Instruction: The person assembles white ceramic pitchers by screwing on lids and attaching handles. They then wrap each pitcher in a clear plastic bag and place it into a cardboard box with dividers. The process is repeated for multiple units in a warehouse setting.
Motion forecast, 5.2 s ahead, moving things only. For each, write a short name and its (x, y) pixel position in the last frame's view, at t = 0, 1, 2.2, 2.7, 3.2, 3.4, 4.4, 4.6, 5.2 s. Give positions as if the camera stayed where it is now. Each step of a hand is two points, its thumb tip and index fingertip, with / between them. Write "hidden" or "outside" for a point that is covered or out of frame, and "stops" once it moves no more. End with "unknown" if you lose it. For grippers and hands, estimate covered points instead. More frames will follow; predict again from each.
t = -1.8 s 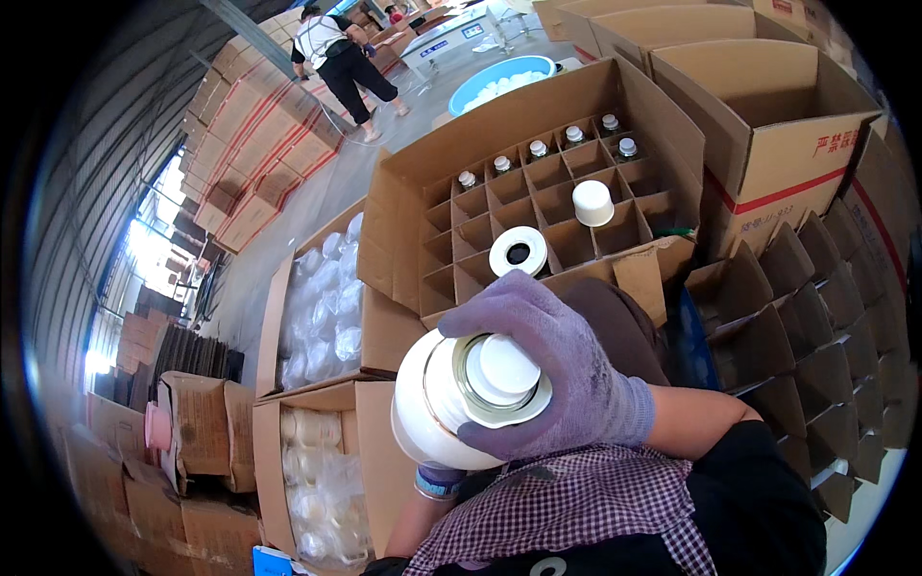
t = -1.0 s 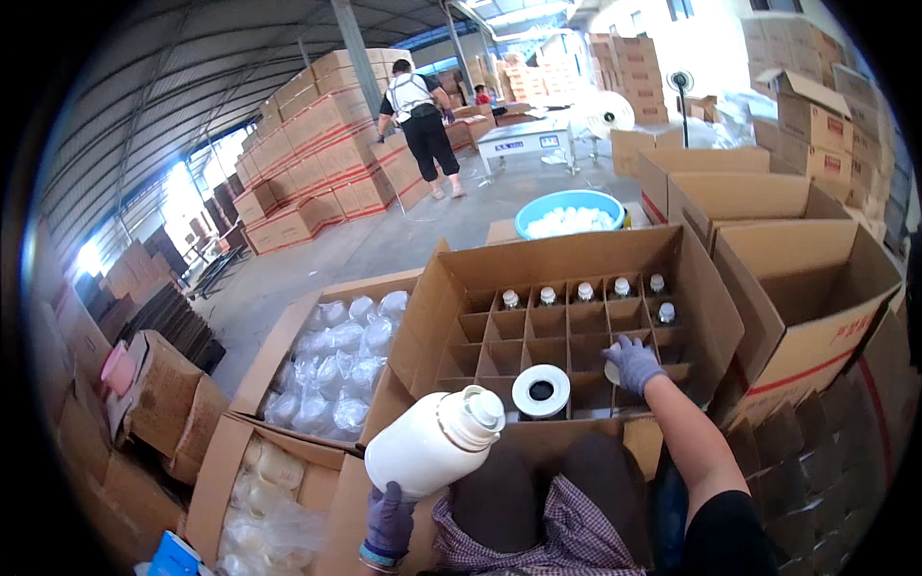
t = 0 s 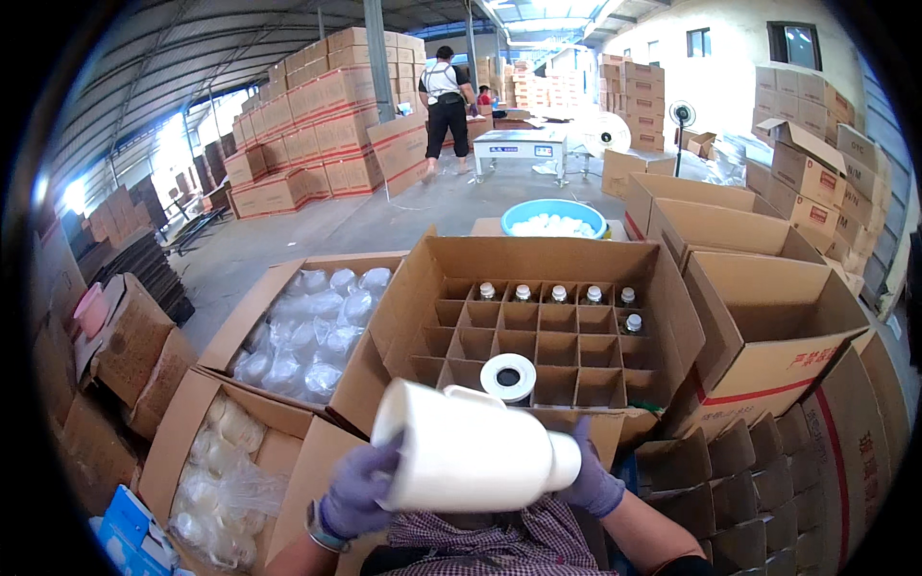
white pitcher with handle: (468, 452) (507, 477) (501, 460) (501, 460) (500, 454) (497, 459) (495, 476) (510, 475) (495, 518)
white cup-shaped lid: (563, 461) (488, 525) (497, 521) (497, 521) (498, 522) (498, 528) hidden hidden hidden
white round base with black screw plug: (509, 377) (504, 372) (477, 362) (510, 355) (501, 404) (498, 411) (492, 426) (507, 425) (498, 487)
left hand: (418, 501)/(407, 482) (546, 462)/(535, 448) (462, 375)/(488, 354) (527, 405)/(518, 361) (477, 416)/(491, 410) (465, 418)/(486, 420) (453, 417)/(484, 428) (504, 467)/(498, 433) (534, 470)/(549, 436)
right hand: (559, 451)/(517, 433) (499, 403)/(495, 373) (486, 390)/(496, 336) (505, 379)/(505, 345) (522, 410)/(507, 407) (519, 416)/(503, 420) (499, 456)/(499, 424) (542, 428)/(518, 433) (514, 552)/(479, 517)

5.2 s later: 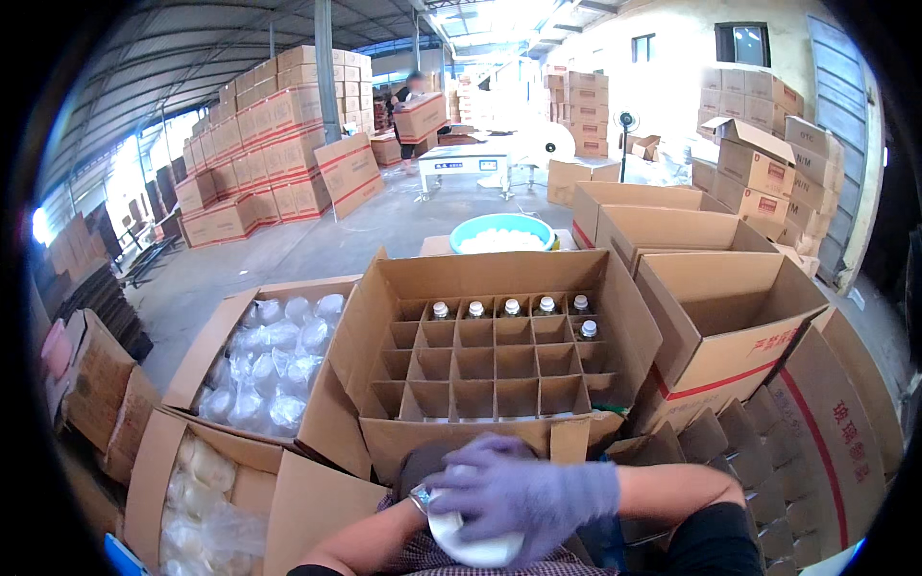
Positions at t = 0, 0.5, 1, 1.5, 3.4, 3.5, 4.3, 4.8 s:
white pitcher with handle: (475, 536) (461, 548) (458, 549) (456, 539) (492, 536) (490, 537) (487, 536) (465, 485)
white cup-shaped lid: hidden (434, 560) (435, 564) hidden hidden hidden hidden (477, 546)
white round base with black screw plug: (473, 507) (497, 518) (488, 527) (496, 518) (497, 538) (496, 539) (526, 522) (455, 439)
green-handled pronged tool: (609, 408) (609, 408) (609, 408) (609, 408) (568, 513) (565, 524) (537, 525) (594, 370)
left hand: (505, 483)/(514, 447) (466, 539)/(480, 482) (464, 540)/(476, 495) (442, 543)/(461, 490) (445, 529)/(484, 499) (445, 527)/(486, 500) (477, 536)/(483, 490) (452, 510)/(443, 481)
right hand: (501, 566)/(459, 538) (504, 553)/(446, 506) (498, 562)/(441, 506) (512, 526)/(490, 507) (551, 497)/(542, 481) (550, 520)/(534, 509) (539, 528)/(546, 512) (589, 380)/(594, 370)

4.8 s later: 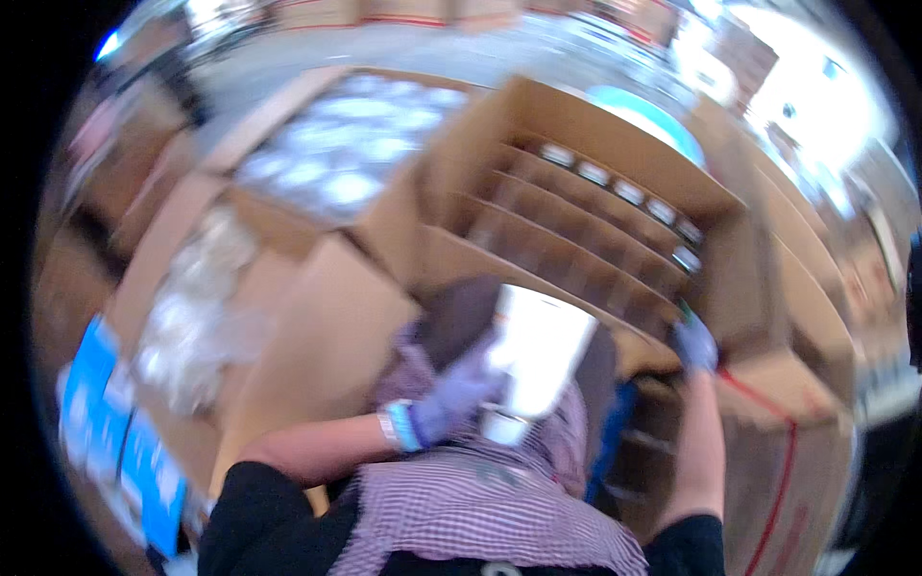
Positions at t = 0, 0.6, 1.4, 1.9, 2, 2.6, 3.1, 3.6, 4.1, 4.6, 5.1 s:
white pitcher with handle: (536, 357) (535, 357) (535, 357) (535, 357) (535, 357) (535, 357) (521, 362) (638, 366) (771, 472) hidden hidden
white cup-shaped lid: (504, 426) (504, 427) (504, 427) (504, 427) (504, 427) (504, 427) (503, 431) (598, 423) (743, 515) (732, 433) hidden
white round base with black screw plug: (550, 302) (558, 302) (558, 302) (558, 302) (558, 302) (558, 302) (525, 313) (658, 319) (788, 435) hidden hidden
green-handled pronged tool: (686, 312) (683, 329) (679, 353) stops
clear plastic bag: (238, 331) (253, 349) (395, 212) (542, 168) (527, 163) (567, 224) (551, 323) (684, 377) (774, 462) hidden hidden
left hand: (508, 377)/(508, 339) (238, 329)/(229, 326) (360, 137)/(388, 124) (457, 217)/(469, 190) (484, 207)/(505, 201) (496, 205)/(509, 206) (474, 361)/(456, 327) (589, 361)/(598, 329) (584, 440)/(598, 428) (410, 303)/(414, 291) (417, 323)/(413, 310)
right hand: (674, 318)/(680, 311) (667, 331)/(677, 319) (412, 366)/(500, 212) (520, 221)/(529, 202) (513, 228)/(513, 207) (572, 285)/(571, 275) (539, 429)/(544, 413) (569, 438)/(634, 419) (745, 500)/(756, 517) (750, 426)/(758, 437) (730, 455)/(733, 407)

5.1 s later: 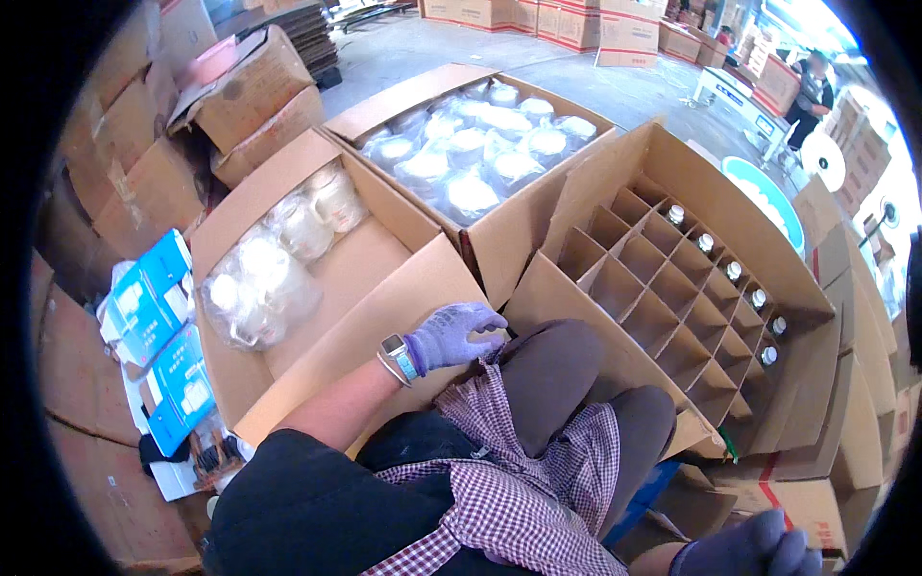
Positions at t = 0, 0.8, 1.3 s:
left hand: (501, 342)/(500, 327) (466, 395)/(468, 398) (449, 407)/(448, 412)
right hand: (742, 564)/(765, 520) outside (747, 515)/(739, 532)

